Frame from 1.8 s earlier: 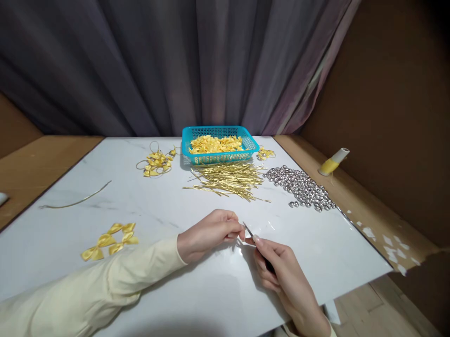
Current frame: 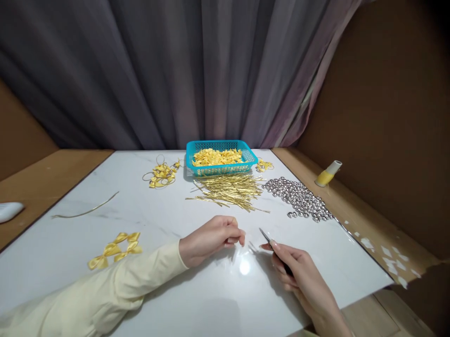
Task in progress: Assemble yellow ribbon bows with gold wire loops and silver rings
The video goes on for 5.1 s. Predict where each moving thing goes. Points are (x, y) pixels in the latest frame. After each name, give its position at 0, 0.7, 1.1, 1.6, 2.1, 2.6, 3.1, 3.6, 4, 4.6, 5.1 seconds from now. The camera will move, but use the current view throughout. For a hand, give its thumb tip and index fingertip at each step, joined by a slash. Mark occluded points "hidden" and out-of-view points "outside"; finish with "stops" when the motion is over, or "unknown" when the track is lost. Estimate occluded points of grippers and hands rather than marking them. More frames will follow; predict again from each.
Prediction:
black thread snips: (277, 253) (269, 270) (262, 258) (260, 255) (259, 255) (273, 248) (261, 252) (260, 251) (266, 250) (260, 252) (261, 251)
left hand: (247, 235)/(236, 238) (241, 225)/(228, 225) (245, 232)/(233, 233) (243, 238)/(234, 239) (244, 240)/(234, 238) (245, 235)/(233, 236) (246, 240)/(234, 239) (245, 241)/(236, 241) (247, 240)/(235, 239) (245, 242)/(236, 242) (246, 244)/(235, 243)
right hand: (272, 242)/(263, 252) (264, 255)/(252, 269) (260, 245)/(248, 253) (257, 243)/(247, 251) (256, 244)/(247, 253) (270, 243)/(263, 250) (255, 250)/(249, 253) (256, 250)/(252, 262) (263, 248)/(259, 262) (256, 249)/(257, 269) (260, 249)/(263, 272)

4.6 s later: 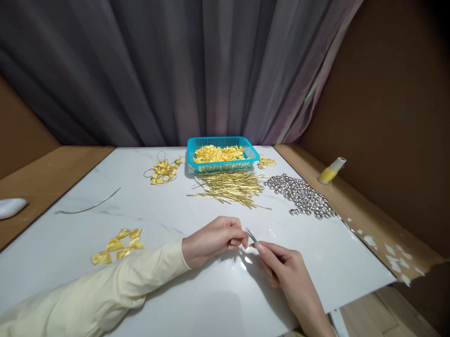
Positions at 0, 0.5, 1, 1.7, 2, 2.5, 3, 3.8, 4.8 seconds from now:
black thread snips: (262, 248) (263, 248) (286, 237) (268, 248) stops
yellow ribbon bow: (129, 233) (129, 233) (129, 233) (129, 233) (129, 233) (129, 233) (129, 233) (125, 251) (187, 237)
left hand: (247, 239)/(237, 238) (247, 240)/(236, 239) (245, 228)/(226, 228) (284, 205)/(266, 202) (290, 246)/(264, 234) (254, 272)/(220, 259) (108, 322)/(127, 324) (116, 254)/(120, 255) (183, 242)/(187, 242)
right hand: (258, 246)/(259, 265) (262, 245)/(265, 268) (282, 238)/(283, 230) (270, 226)/(242, 251) (257, 217)/(256, 224) unknown

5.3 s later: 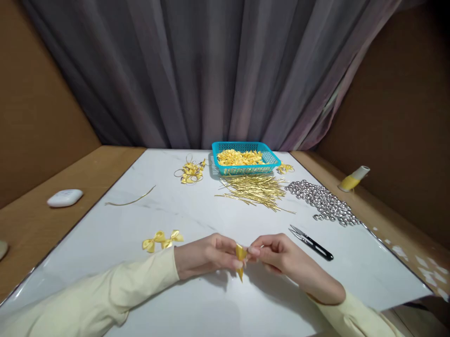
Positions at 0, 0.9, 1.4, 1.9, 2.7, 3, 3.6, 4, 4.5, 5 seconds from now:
yellow ribbon bow: (240, 259) (243, 250) (242, 246) (238, 237) (238, 232) stops
left hand: (243, 269)/(248, 266) (243, 254)/(247, 258) (240, 248)/(248, 251) (240, 238)/(243, 235) (237, 228)/(241, 229) (241, 229)/(241, 226) (240, 229)/(242, 230) stops
right hand: (250, 249)/(251, 264) (237, 237)/(233, 243) (231, 233)/(230, 245) (262, 201)/(255, 204) (259, 234)/(247, 232) (257, 233)/(250, 235) (254, 232)/(250, 236) (252, 234)/(253, 243) (256, 232)/(249, 237) (255, 234)/(251, 241)

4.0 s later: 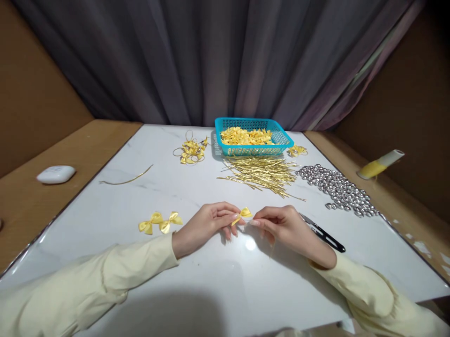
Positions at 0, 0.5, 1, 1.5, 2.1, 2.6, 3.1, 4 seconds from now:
right hand: (254, 222)/(254, 230) (258, 220)/(250, 224) (257, 221)/(252, 228) (259, 221)/(251, 226) (259, 221)/(251, 227) (258, 222)/(250, 226) (257, 222)/(250, 225) (258, 221)/(249, 222)

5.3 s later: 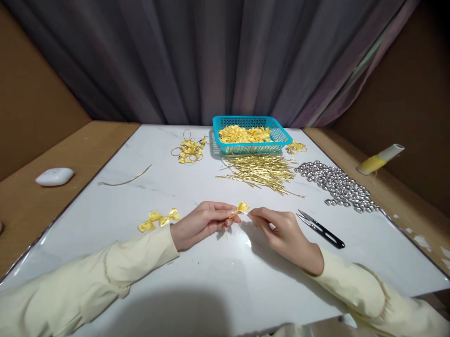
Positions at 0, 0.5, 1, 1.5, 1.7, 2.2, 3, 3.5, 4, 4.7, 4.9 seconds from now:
left hand: (237, 213)/(242, 217) (237, 214)/(242, 217) (237, 216)/(243, 216) (238, 220)/(243, 222) (239, 217)/(244, 219) (240, 218)/(243, 219) (240, 216)/(240, 218) (235, 208)/(239, 210) (229, 198)/(236, 210) (227, 201)/(237, 209) (238, 211)/(245, 213)
right hand: (259, 218)/(249, 222) (260, 218)/(251, 223) (259, 222)/(249, 225) (258, 225)/(248, 230) (257, 221)/(249, 228) (256, 222)/(248, 229) (249, 219)/(245, 227) (251, 219)/(247, 227) (256, 219)/(250, 226) stops

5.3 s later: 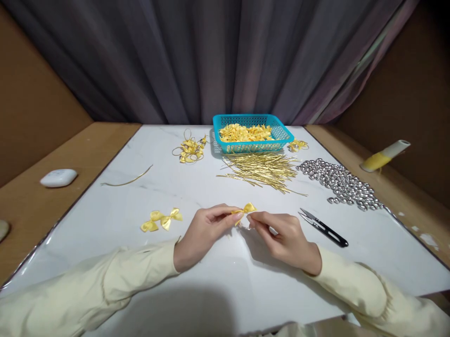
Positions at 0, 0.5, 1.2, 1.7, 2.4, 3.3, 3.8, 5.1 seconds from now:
yellow ribbon bow: (244, 211) (243, 210) (245, 208) (247, 220) (246, 229) (245, 225) (245, 223) (241, 233)
left hand: (242, 216)/(247, 221) (241, 216)/(245, 217) (243, 214)/(250, 216) (244, 220)/(246, 231) (246, 226)/(246, 238) (246, 223)/(245, 242) (246, 221)/(247, 235) (247, 229)/(239, 245)
right hand: (258, 223)/(249, 227) (250, 223)/(245, 229) (249, 227)/(246, 224) (252, 207)/(252, 219) (252, 211)/(259, 223) (251, 212)/(252, 224) (248, 210)/(249, 237) (289, 166)/(293, 182)

